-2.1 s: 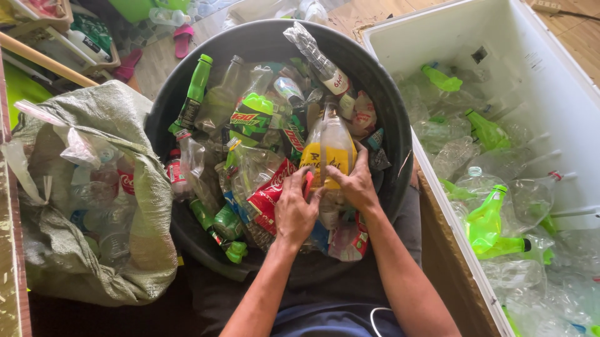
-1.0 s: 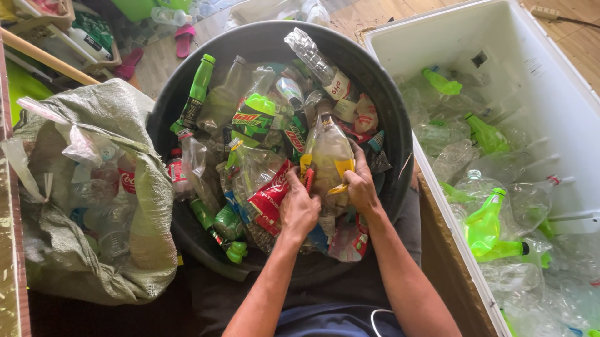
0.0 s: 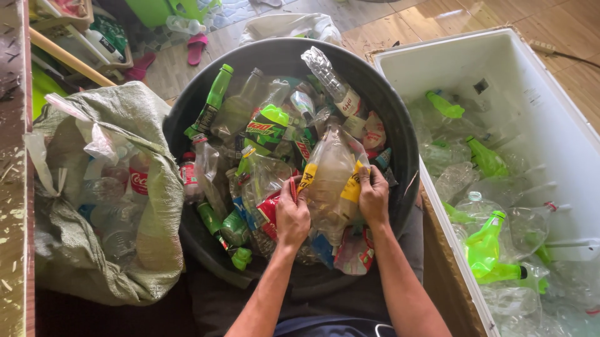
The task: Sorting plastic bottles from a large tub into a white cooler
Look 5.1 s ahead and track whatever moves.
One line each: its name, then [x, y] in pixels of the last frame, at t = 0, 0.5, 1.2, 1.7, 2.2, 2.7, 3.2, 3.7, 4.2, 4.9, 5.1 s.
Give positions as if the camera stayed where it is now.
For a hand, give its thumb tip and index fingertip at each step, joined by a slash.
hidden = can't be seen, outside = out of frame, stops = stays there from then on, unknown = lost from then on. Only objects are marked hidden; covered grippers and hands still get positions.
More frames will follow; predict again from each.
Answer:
large clear plastic bottle: [333, 180] [335, 183] [333, 178] [330, 178] [335, 181] [328, 172] [329, 165] [331, 150] [360, 151] [371, 154] [370, 154]
yellow bottle label: [337, 181] [338, 180] [311, 178] [308, 177] [304, 181] [310, 181] [325, 169] [328, 164] [298, 154] [336, 146] [331, 146]
small red cutter: [293, 190] [302, 192] [301, 190] [299, 190] [298, 193] [295, 192] [318, 180] [317, 169] [316, 159] [315, 145] [323, 166]
left hand: [305, 187]/[302, 176] [316, 190]/[306, 182] [314, 188]/[305, 181] [313, 186]/[315, 184] [310, 193]/[305, 185] [310, 188]/[311, 182] [335, 181]/[338, 175] [334, 175]/[304, 150] [298, 174]/[283, 153] [328, 145]/[324, 134] [351, 167]/[341, 165]
right hand: [362, 166]/[355, 171] [360, 169]/[353, 167] [359, 169]/[357, 160] [326, 186]/[350, 155] [355, 174]/[375, 156] [341, 178]/[352, 159] [345, 190]/[349, 155] [351, 187]/[352, 157] [367, 164]/[366, 163] [383, 156]/[373, 160] [385, 149]/[392, 152]

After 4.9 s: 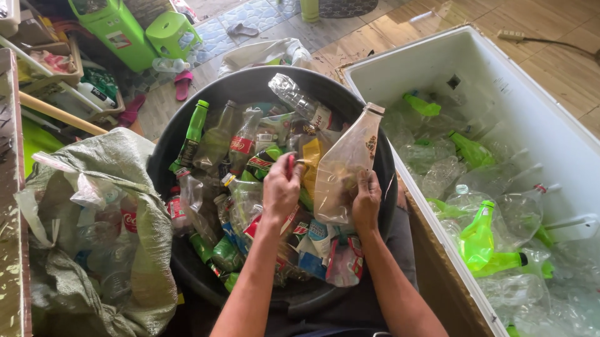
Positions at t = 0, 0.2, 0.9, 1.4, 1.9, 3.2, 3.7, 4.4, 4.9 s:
large clear plastic bottle: [347, 167] [346, 167] [340, 174] [337, 189] [322, 170] [411, 178] [470, 210] [496, 245] [515, 257]
small red cutter: [291, 166] [301, 186] [306, 198] [312, 206] [293, 196] [367, 197] [427, 226] [453, 246] [366, 222]
left hand: [303, 165]/[299, 154] [327, 183]/[319, 182] [330, 205]/[326, 195] [333, 215]/[324, 209] [315, 196]/[311, 188] [385, 198]/[385, 193] [439, 237]/[427, 231] [456, 255]/[448, 250] [369, 238]/[367, 218]
right hand: [358, 168]/[350, 172] [357, 161]/[368, 162] [364, 171]/[345, 185] [350, 175]/[343, 186] [343, 174]/[330, 188] [417, 197]/[412, 196] [474, 234]/[469, 235] [493, 265]/[496, 267] [422, 248]/[429, 235]

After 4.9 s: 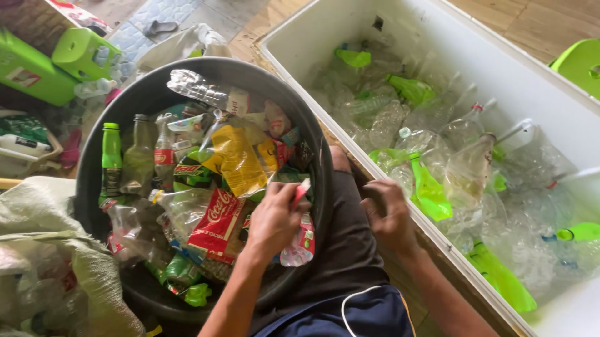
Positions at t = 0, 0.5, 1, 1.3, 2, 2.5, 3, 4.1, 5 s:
yellow bottle label: [240, 159] [243, 161] [242, 164] [262, 188] [260, 148] [246, 157] [268, 156] [234, 182] [235, 182]
small red cutter: [301, 192] [241, 158] [259, 177] [250, 186] [222, 213] [224, 211] [224, 211] [229, 212] [238, 181]
clear water bottle with white and red label: [211, 93] [211, 93] [211, 93] [211, 93] [211, 93] [211, 93] [211, 93] [211, 93] [239, 125]
red and white C2 label: [299, 241] hidden hidden hidden [274, 194] [241, 189] [211, 238] stops
left hand: [307, 207]/[303, 188] [236, 176]/[232, 142] [256, 187]/[260, 181] [261, 202]/[263, 196] [221, 223]/[221, 204] [226, 222]/[225, 209] [226, 222]/[226, 210] [231, 221]/[230, 210] [243, 181]/[227, 156]
right hand: [362, 200]/[365, 185] [279, 242]/[259, 191] [263, 196]/[249, 165] [270, 197]/[267, 178] [279, 160]/[268, 156] [276, 162]/[251, 124] [266, 201]/[267, 172] [222, 147]/[220, 141] [270, 156]/[267, 119]

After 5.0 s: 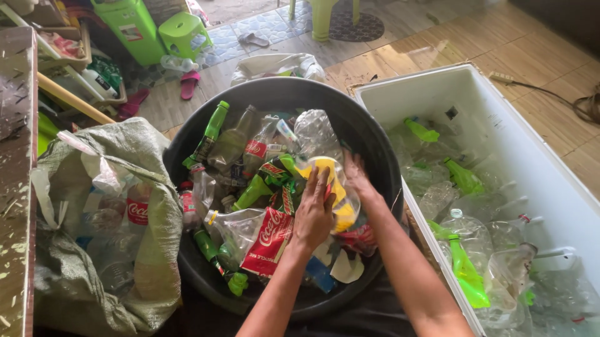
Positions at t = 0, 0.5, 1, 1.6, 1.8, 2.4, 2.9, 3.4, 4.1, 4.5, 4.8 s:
yellow bottle label: [333, 192] [320, 190] [343, 209] [336, 129] [338, 116] [349, 85] stops
small red cutter: [327, 192] hidden hidden [328, 155] [301, 144] [264, 209] [212, 201] [203, 169] [249, 219] [260, 222] [285, 208]
clear water bottle with white and red label: [321, 142] [369, 118] [382, 147] [357, 167] [345, 157] [328, 173] [303, 231] [349, 168] [340, 150] [334, 164] [334, 163]
crushed Coca-Cola bottle with yellow neck ring: [260, 238] [260, 238] [260, 238] [260, 238] [260, 238] [260, 238] [260, 224] [254, 172] [287, 181] [305, 206] [334, 220]
left hand: [333, 193]/[327, 166] [316, 192]/[313, 170] [323, 262]/[348, 231] [327, 164]/[325, 165] [316, 154]/[310, 150] [271, 221]/[262, 203] [239, 196]/[227, 208] [234, 156]/[214, 167] [277, 212]/[259, 212] [272, 229]/[260, 211] [308, 214]/[306, 200]
right hand: [333, 180]/[344, 148] [358, 135]/[370, 127] [399, 168]/[391, 150] [361, 181]/[356, 172] [346, 160]/[350, 153] [342, 189]/[344, 172] [317, 239]/[312, 224] [353, 180]/[358, 168] [343, 155]/[351, 143] [340, 170]/[343, 161] [338, 173]/[339, 166]

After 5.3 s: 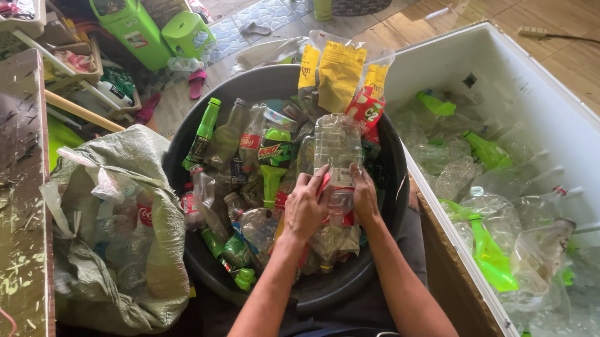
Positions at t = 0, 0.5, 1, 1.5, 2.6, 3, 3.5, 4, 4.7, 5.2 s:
small red cutter: [324, 181] [318, 184] [323, 179] [315, 184] [315, 186] [314, 200] [306, 190] [304, 190] [297, 196] [302, 192]
clear water bottle with white and red label: [337, 161] [340, 156] [338, 156] [341, 156] [336, 162] [331, 160] [322, 161] [319, 162] [315, 168] [320, 166]
left hand: [331, 187]/[328, 166] [327, 187]/[322, 177] [331, 182]/[327, 169] [327, 186]/[326, 178] [326, 193]/[318, 178] [315, 208]/[312, 196] [303, 192]/[305, 198] [301, 188]/[304, 199] [295, 192]/[297, 200] [297, 197]/[301, 191]
right hand: [348, 160]/[347, 157] [351, 155]/[350, 153] [330, 173]/[340, 161] [341, 168]/[355, 157] [348, 165]/[349, 158] [345, 154]/[342, 152] [335, 158]/[336, 154] [333, 162]/[338, 156] [325, 164]/[329, 159] [332, 163]/[338, 157]

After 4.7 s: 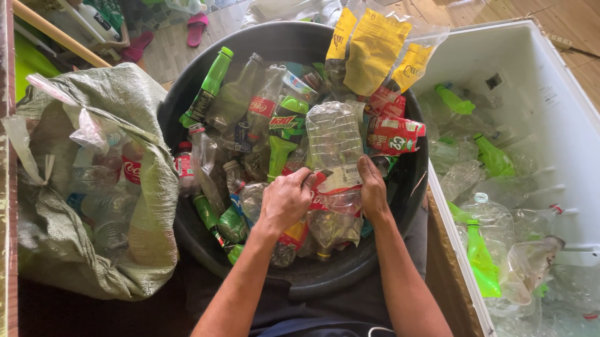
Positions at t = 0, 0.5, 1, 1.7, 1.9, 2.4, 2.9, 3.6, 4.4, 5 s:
small red cutter: [312, 180] [319, 177] [317, 176] [323, 176] [316, 178] [313, 184] [316, 189] [320, 196] [322, 199] [326, 204]
clear water bottle with white and red label: [337, 153] [341, 151] [338, 151] [343, 151] [337, 153] [331, 160] [332, 160] [334, 160] [334, 162] [354, 149]
left hand: [312, 176]/[310, 184] [313, 181]/[318, 175] [312, 178]/[312, 182] [322, 179]/[320, 178] [313, 179]/[309, 182] [306, 183]/[302, 191] [314, 186]/[306, 195] [318, 194]/[311, 202] [321, 197]/[312, 204] [326, 207]/[319, 214]
right hand: [351, 151]/[351, 145] [357, 151]/[360, 145] [354, 154]/[355, 145] [355, 149]/[361, 144] [354, 152]/[356, 147] [349, 161]/[341, 155] [352, 159]/[345, 154] [353, 160]/[347, 157] [355, 159]/[347, 158] [373, 147]/[368, 145]

